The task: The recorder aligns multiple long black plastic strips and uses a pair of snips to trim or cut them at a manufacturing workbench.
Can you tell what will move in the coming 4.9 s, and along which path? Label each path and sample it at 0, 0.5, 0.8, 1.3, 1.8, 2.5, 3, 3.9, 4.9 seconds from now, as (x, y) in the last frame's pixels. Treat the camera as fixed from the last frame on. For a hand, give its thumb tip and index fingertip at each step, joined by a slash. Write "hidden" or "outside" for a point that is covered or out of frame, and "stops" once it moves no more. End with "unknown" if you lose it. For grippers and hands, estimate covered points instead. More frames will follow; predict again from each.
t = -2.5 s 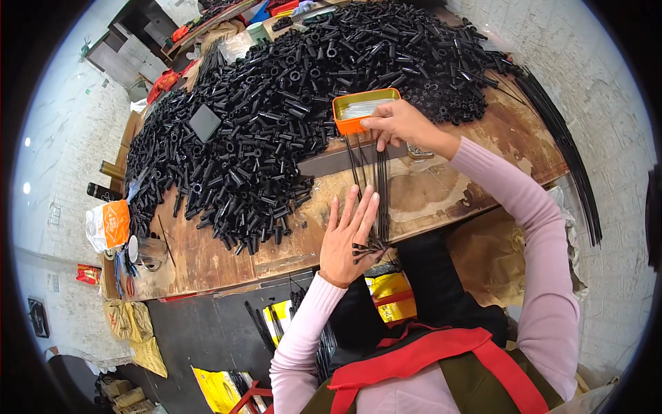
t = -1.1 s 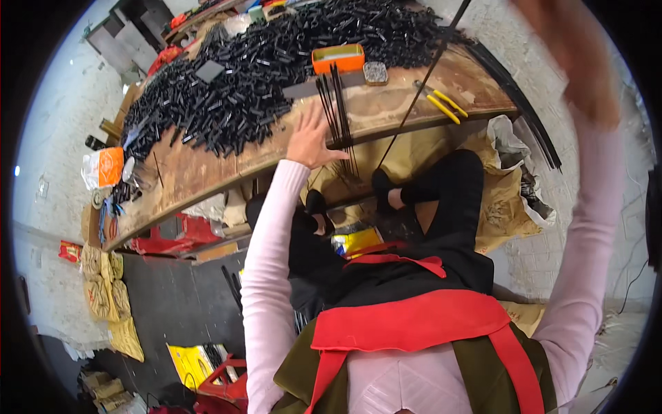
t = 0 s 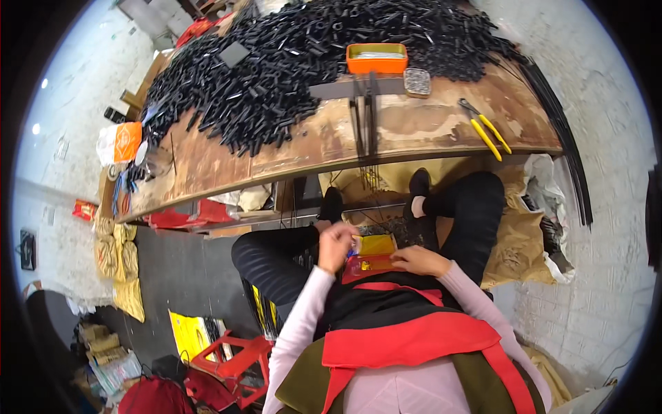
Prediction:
bundle of long black strips: (365, 129) (376, 135) (342, 76) (375, 54) (399, 91) (334, 89) (339, 97) (361, 143) (367, 103)
left hand: (359, 239)/(362, 235) (385, 176)/(389, 184) (356, 48)/(366, 61) (412, 109)/(408, 67) (424, 115)/(424, 78) (330, 123)/(356, 119) (328, 114)/(365, 116) (337, 87)/(369, 95) (365, 144)/(368, 127)
right hand: (396, 264)/(394, 258) (414, 278)/(410, 269) (501, 224)/(485, 222) (530, 94)/(529, 91) (441, 32)/(434, 43) (309, 41)/(287, 58) (329, 58)/(302, 72) (371, 212)/(359, 207) (385, 118)/(385, 115)

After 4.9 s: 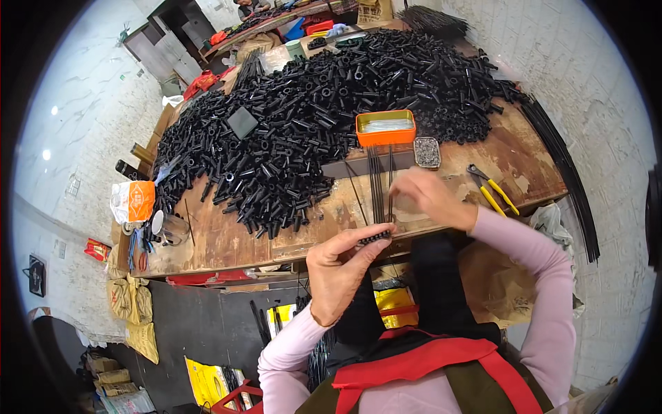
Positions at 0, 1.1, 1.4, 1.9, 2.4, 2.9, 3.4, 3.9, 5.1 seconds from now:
thin metal wire: hidden hidden hidden (393, 204) (391, 204) (391, 209) (396, 201) (377, 205) (383, 262)
left hand: (378, 246)/(380, 228) (382, 231)/(380, 206) (377, 228)/(377, 203) (382, 221)/(383, 200) (377, 219)/(382, 203) (380, 223)/(383, 203) (374, 218)/(378, 200) (379, 238)/(375, 207) (392, 247)/(401, 209)
right hand: (393, 201)/(393, 194) (435, 189)/(440, 179) (441, 184)/(445, 179) (432, 217)/(397, 205) (429, 218)/(399, 207) (418, 222)/(405, 212) (442, 213)/(424, 197) (419, 205)/(398, 195) (391, 148)/(382, 141)

